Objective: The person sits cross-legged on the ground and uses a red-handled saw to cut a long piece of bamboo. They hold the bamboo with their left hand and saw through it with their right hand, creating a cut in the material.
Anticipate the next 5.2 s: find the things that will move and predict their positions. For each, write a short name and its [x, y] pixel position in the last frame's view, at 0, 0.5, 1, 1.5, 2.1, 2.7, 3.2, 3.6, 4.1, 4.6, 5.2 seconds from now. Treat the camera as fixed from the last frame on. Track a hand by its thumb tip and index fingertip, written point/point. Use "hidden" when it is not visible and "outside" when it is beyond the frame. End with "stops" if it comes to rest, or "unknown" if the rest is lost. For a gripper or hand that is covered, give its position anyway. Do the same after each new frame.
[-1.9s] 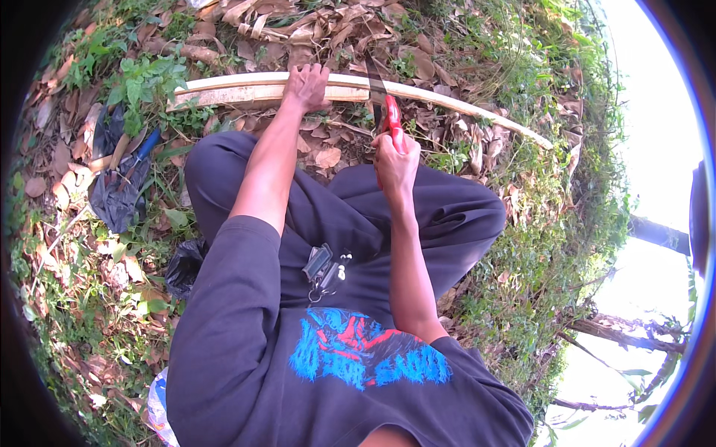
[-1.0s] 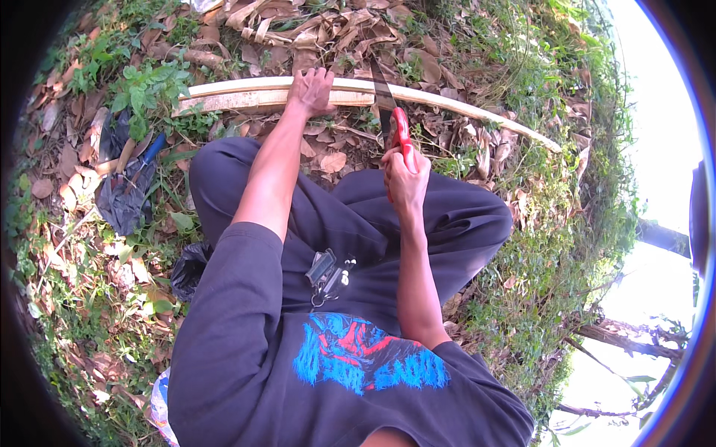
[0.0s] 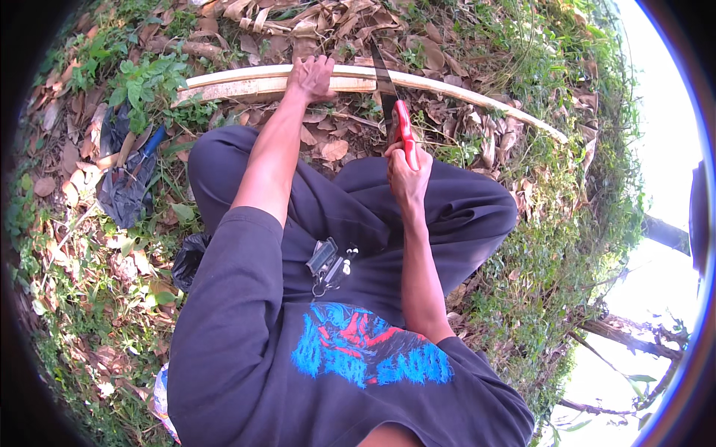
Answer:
red-handled saw: [395, 108] [392, 106] [387, 122] [397, 117] [385, 124] [393, 123] [392, 134] [393, 114] [397, 103] [398, 120] [399, 124]
right hand: [395, 152]/[387, 157] [390, 153]/[384, 157] [382, 177]/[376, 180] [405, 161]/[396, 167] [381, 169]/[375, 175] [397, 173]/[388, 178] [395, 189]/[387, 194] [397, 153]/[389, 159] [388, 146]/[383, 151] [386, 171]/[379, 171] [384, 175]/[378, 177]

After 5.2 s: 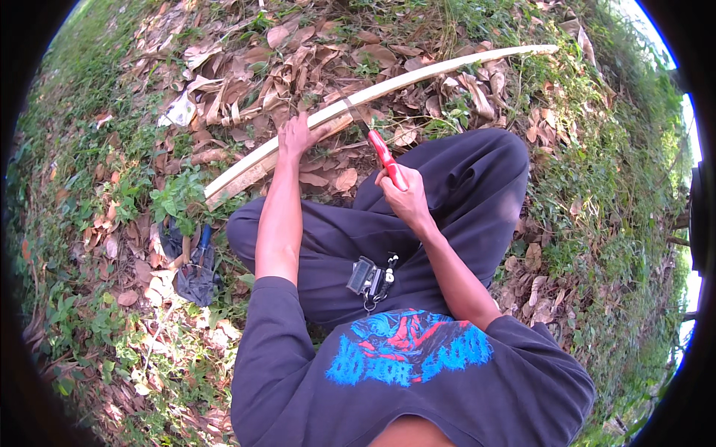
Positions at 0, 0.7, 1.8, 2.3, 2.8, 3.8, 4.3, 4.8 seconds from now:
red-handled saw: [371, 132] [369, 137] [370, 145] [376, 149] [375, 146] [368, 138] [365, 137] [358, 138]
left hand: [328, 132]/[303, 119] [319, 133]/[303, 119] [335, 114]/[313, 117] [326, 106]/[314, 123] [320, 108]/[313, 123] [319, 113]/[313, 124] [316, 111]/[310, 124] [313, 114]/[305, 125]
right hand: [383, 180]/[381, 184] [380, 188]/[376, 192] [386, 196]/[382, 200] [395, 196]/[390, 201] [397, 191]/[392, 198] [387, 184]/[384, 193] [374, 182]/[381, 192] [368, 185]/[375, 192]

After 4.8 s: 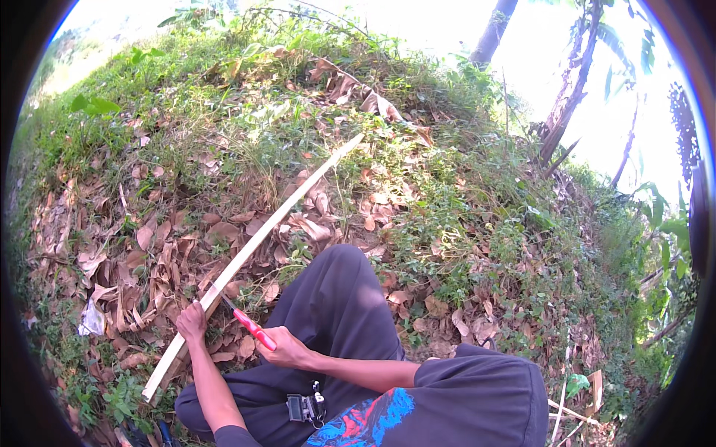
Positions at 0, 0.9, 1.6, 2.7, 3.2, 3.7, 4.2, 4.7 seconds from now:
red-handled saw: [235, 311] [235, 299] [231, 297] [240, 311] [230, 297] [235, 299] [246, 278] [256, 262]
right hand: [260, 342]/[269, 345] [260, 327]/[268, 331] [255, 326]/[263, 329] [267, 344]/[269, 348] [256, 327]/[258, 329] [262, 328]/[260, 333] [276, 309]/[272, 313] [283, 287]/[281, 294]

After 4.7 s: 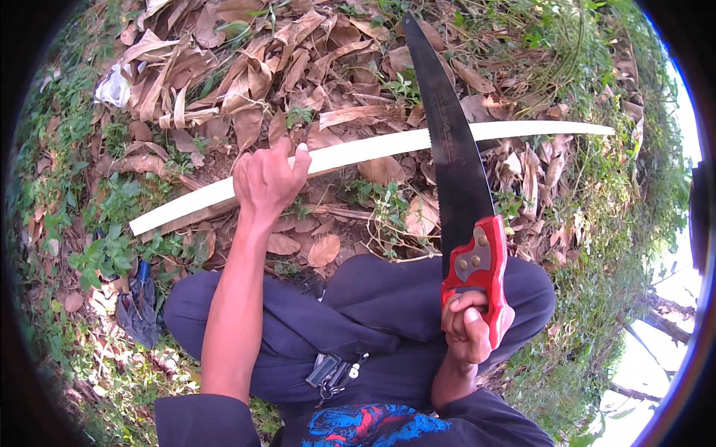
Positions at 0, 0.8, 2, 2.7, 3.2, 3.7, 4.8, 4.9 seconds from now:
red-handled saw: [467, 207] [449, 213] [389, 249] [385, 244] [381, 244] [381, 246] [377, 226] [377, 208]
long pale bamboo strip: [378, 146] [382, 140] [364, 141] [364, 131] [366, 132] [370, 131] stops
left hand: [298, 149]/[282, 164] [297, 141]/[278, 157] [329, 148]/[306, 132] [334, 148]/[309, 134] stops
right hand: [470, 312]/[454, 304] [456, 315]/[441, 308] [388, 312]/[379, 311] [385, 305]/[375, 305] [380, 305]/[372, 301] [380, 308]/[371, 303] [377, 286]/[367, 285] [375, 273]/[367, 273]

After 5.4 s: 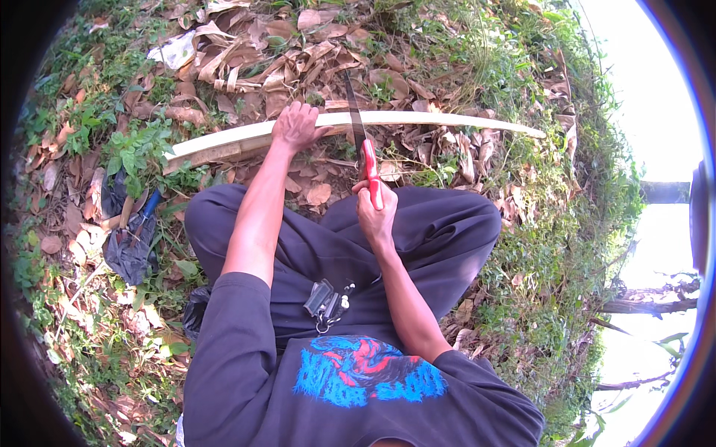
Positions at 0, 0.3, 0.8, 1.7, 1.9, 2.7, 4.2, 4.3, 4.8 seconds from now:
red-handled saw: [364, 143] [362, 159] [364, 163] [361, 153] [362, 157] [365, 141] [359, 158] [363, 156] [365, 156]
right hand: [365, 190]/[356, 190] [357, 211]/[351, 212] [363, 215]/[356, 219] [368, 198]/[362, 201] [367, 204]/[361, 205] [375, 181]/[369, 184] [366, 204]/[360, 207] [371, 202]/[365, 205] [373, 203]/[366, 205]

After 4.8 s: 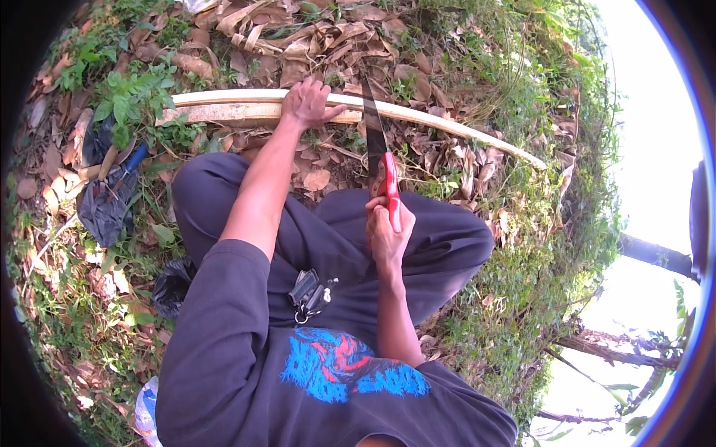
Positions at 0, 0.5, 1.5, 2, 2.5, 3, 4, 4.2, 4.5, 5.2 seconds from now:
red-handled saw: [380, 155] [386, 155] [389, 171] [386, 171] [384, 180] [379, 175] [375, 162] [382, 160] [374, 152] [379, 176]
left hand: [343, 107]/[322, 95] [344, 108]/[323, 95] [337, 106]/[315, 93] [336, 105]/[315, 95] [331, 93]/[323, 94] stops
right hand: [378, 205]/[369, 205] [388, 202]/[378, 204] [376, 230]/[369, 234] [370, 225]/[369, 234] [372, 238]/[366, 243] [374, 229]/[365, 233] [371, 216]/[363, 221] [383, 207]/[374, 214] [367, 201]/[360, 206] [378, 229]/[368, 233]

